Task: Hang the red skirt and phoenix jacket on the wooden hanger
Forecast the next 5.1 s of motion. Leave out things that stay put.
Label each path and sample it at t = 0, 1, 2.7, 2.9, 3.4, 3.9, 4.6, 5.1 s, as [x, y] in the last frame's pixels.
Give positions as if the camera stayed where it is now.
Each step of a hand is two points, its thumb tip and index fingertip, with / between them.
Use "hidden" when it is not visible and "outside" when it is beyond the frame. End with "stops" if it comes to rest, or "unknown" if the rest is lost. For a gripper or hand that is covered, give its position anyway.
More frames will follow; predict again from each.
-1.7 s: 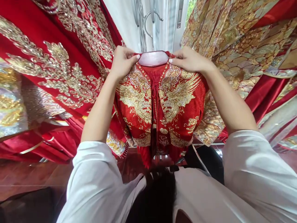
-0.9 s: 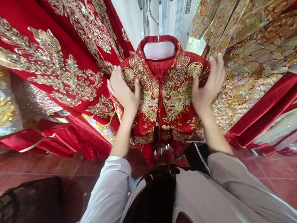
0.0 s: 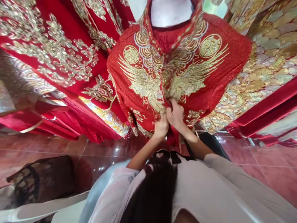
red jacket with gold phoenix embroidery: [167, 77] [163, 80] [164, 83] [164, 82] [165, 82] [165, 82] [164, 81] [164, 87]
left hand: [166, 121]/[167, 121] [155, 128]/[153, 129] unknown
right hand: [173, 108]/[168, 103] [174, 132]/[176, 130] [167, 130]/[169, 127] [166, 128]/[168, 126] [164, 136]/[165, 139] [162, 130]/[165, 134] [165, 103]/[165, 102] [192, 43]/[194, 38]

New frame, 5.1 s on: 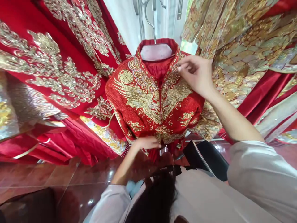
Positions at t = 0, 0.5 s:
left hand: [164, 143]/[160, 141] [129, 55]/[117, 69]
right hand: [175, 71]/[176, 67] [184, 48]/[198, 58]

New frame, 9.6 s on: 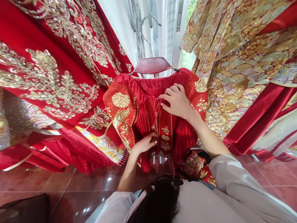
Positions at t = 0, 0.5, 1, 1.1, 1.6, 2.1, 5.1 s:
red pleated skirt with gold trim: [157, 115] [160, 118] [160, 114] [159, 113] [159, 112] [157, 117] [155, 131]
left hand: [155, 141]/[155, 135] [155, 111]/[156, 112] [154, 118]/[155, 117] [154, 117]/[155, 118] [155, 116]/[159, 117] [147, 121]/[149, 121] [103, 91]/[100, 94]
right hand: [162, 103]/[160, 99] [178, 169]/[187, 161] [158, 120]/[155, 119] [157, 119]/[157, 119] [158, 120]/[157, 123] [167, 143]/[168, 146] unknown

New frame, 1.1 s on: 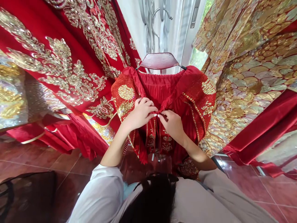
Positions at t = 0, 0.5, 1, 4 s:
red pleated skirt with gold trim: [161, 110] [161, 110] [159, 114] [155, 128]
left hand: [155, 114]/[157, 115] [157, 113]/[160, 114] [148, 116]/[150, 118] [110, 84]/[107, 86]
right hand: [159, 116]/[159, 116] [159, 117]/[158, 121] [166, 142]/[166, 145] unknown

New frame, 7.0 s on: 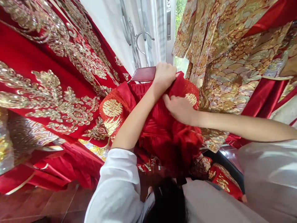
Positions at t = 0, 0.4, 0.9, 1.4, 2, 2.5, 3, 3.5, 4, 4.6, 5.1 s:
red pleated skirt with gold trim: [160, 124] [156, 123] [157, 123] [160, 123] [161, 122] [161, 121] [161, 126] [159, 119] [157, 118] [158, 116] [158, 114]
left hand: [177, 73]/[177, 72] [127, 81]/[127, 82] [129, 77]/[123, 88] [130, 85]/[129, 91] [129, 84]/[125, 96] [128, 84]/[124, 95] [139, 111]/[126, 104] [154, 136]/[155, 136] [162, 141]/[159, 142] [161, 148]/[162, 148] [162, 153]/[163, 153]
right hand: [174, 100]/[168, 97] [172, 78]/[169, 70] [156, 72]/[167, 77] [180, 77]/[189, 81] [174, 76]/[179, 83] [173, 75]/[181, 83] [190, 87]/[189, 89] [171, 129]/[176, 134] [176, 131]/[179, 134] [172, 144]/[174, 141] [162, 152]/[163, 153]

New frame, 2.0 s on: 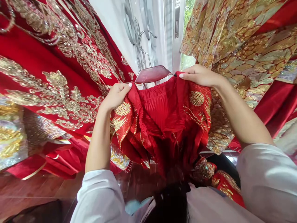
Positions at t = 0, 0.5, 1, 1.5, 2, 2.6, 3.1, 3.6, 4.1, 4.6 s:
red pleated skirt with gold trim: [162, 124] [163, 123] [162, 128] [161, 121] [160, 119] [161, 117] [162, 114] [164, 115] [163, 114] [161, 114]
left hand: [133, 85]/[129, 97] [132, 85]/[128, 96] [140, 112]/[129, 105] [156, 137]/[156, 137] [164, 142]/[161, 143] [163, 149]/[163, 149] [163, 154]/[165, 154] [162, 155]/[164, 158] [160, 154]/[164, 155] [160, 149]/[161, 149]
right hand: [178, 77]/[184, 85] [177, 76]/[186, 85] [195, 89]/[194, 91] [172, 131]/[177, 137] [177, 134]/[181, 138] [173, 147]/[175, 144] [164, 153]/[164, 154] [163, 153]/[163, 157] [160, 147]/[161, 150] [161, 149]/[162, 154]

